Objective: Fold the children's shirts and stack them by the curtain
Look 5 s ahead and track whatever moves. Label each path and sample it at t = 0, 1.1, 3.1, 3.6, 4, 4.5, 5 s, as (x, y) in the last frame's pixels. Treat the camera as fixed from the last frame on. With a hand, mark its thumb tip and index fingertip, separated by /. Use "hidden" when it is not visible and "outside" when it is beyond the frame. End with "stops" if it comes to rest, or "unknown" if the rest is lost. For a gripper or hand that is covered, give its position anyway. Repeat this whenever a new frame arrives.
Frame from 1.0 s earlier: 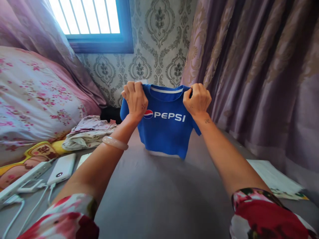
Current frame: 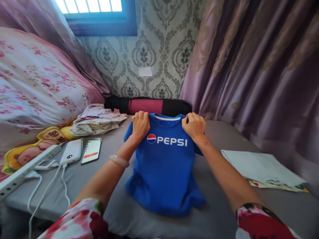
blue Pepsi children's T-shirt: (164, 164) (166, 146) stops
left hand: (147, 117)/(148, 117) (156, 119)/(154, 120) (144, 125)/(141, 125) (140, 127)/(137, 127) (141, 126)/(138, 126) stops
right hand: (187, 118)/(186, 120) (177, 122)/(176, 124) (183, 129)/(182, 125) (181, 129)/(187, 127) (182, 128)/(184, 126) (190, 129)/(191, 129) (190, 128)/(191, 129)

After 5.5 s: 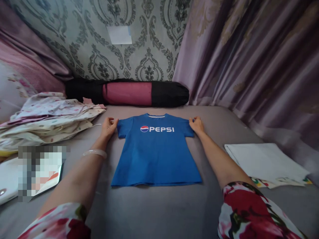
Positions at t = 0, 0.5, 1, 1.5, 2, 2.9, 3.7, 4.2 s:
blue Pepsi children's T-shirt: (157, 147) (157, 147) (158, 154) (158, 153) (157, 153) (156, 155) (158, 150) (158, 150)
left hand: (119, 119)/(115, 119) (119, 146)/(116, 143) (118, 189)/(118, 170) (117, 176)/(117, 165) (111, 176)/(118, 162) (103, 191)/(111, 189) (143, 151)/(141, 141) (155, 139)/(153, 132)
right hand: (190, 119)/(194, 119) (194, 149)/(195, 146) (196, 183)/(191, 167) (194, 179)/(189, 171) (201, 175)/(192, 169) (205, 188)/(198, 192) (172, 156)/(175, 144) (160, 142)/(163, 133)

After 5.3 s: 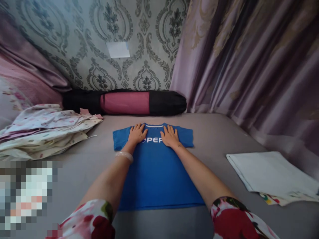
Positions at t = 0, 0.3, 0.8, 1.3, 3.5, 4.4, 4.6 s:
left hand: (147, 129)/(144, 124) (147, 129)/(145, 125) (145, 133)/(143, 130) (142, 137)/(140, 136) (165, 132)/(163, 133) (162, 134)/(162, 128) (160, 135)/(163, 128)
right hand: (162, 131)/(165, 126) (167, 140)/(169, 133) (169, 146)/(169, 138) (185, 189)/(181, 170) (189, 203)/(179, 191) (174, 169)/(174, 154) (174, 163)/(173, 155)

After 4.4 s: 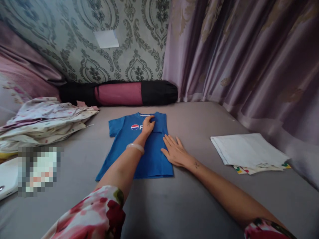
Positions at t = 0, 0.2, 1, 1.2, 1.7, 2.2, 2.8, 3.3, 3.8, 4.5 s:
left hand: (154, 122)/(155, 116) (153, 123)/(155, 117) (154, 123)/(155, 115) (153, 124)/(156, 114) (157, 125)/(160, 117) (151, 121)/(154, 115) (151, 123)/(152, 117) (128, 150)/(126, 142) (126, 152)/(124, 143) (126, 152)/(124, 143)
right hand: (162, 150)/(163, 138) (162, 145)/(162, 139) (162, 119)/(163, 115) (163, 118)/(164, 114) (166, 119)/(163, 115) (159, 117)/(160, 112) (155, 120)/(159, 116) (154, 120)/(159, 116) (152, 119)/(157, 115) (156, 118)/(162, 115)

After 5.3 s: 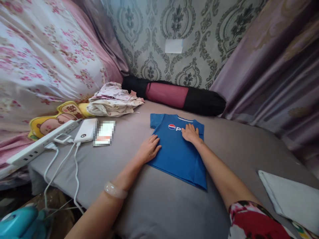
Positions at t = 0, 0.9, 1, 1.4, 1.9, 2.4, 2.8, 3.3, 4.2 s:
left hand: (161, 146)/(160, 139) (161, 147)/(161, 140) (161, 147)/(161, 140) (159, 145)/(160, 140) (149, 141)/(147, 141) (149, 145)/(148, 146) (155, 146)/(154, 146) (162, 144)/(160, 149) (169, 156)/(169, 145)
right hand: (182, 128)/(186, 125) (170, 118)/(175, 116) (170, 119)/(174, 117) (157, 116)/(156, 120) (152, 122)/(152, 119) (160, 116)/(159, 116) (172, 118)/(171, 115) (179, 125)/(179, 121) (174, 118)/(172, 117)

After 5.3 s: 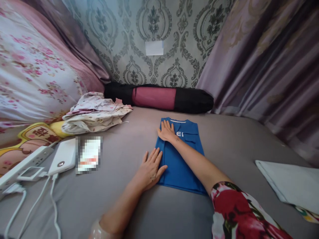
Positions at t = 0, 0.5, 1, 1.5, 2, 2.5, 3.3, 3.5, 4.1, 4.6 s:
right hand: (158, 127)/(162, 122) (157, 129)/(162, 124) (179, 123)/(178, 124) (176, 123)/(175, 123) (163, 131)/(161, 129) (161, 125)/(162, 124) (160, 122)/(162, 120) (162, 120)/(163, 118) (159, 129)/(163, 123) (183, 125)/(187, 121)

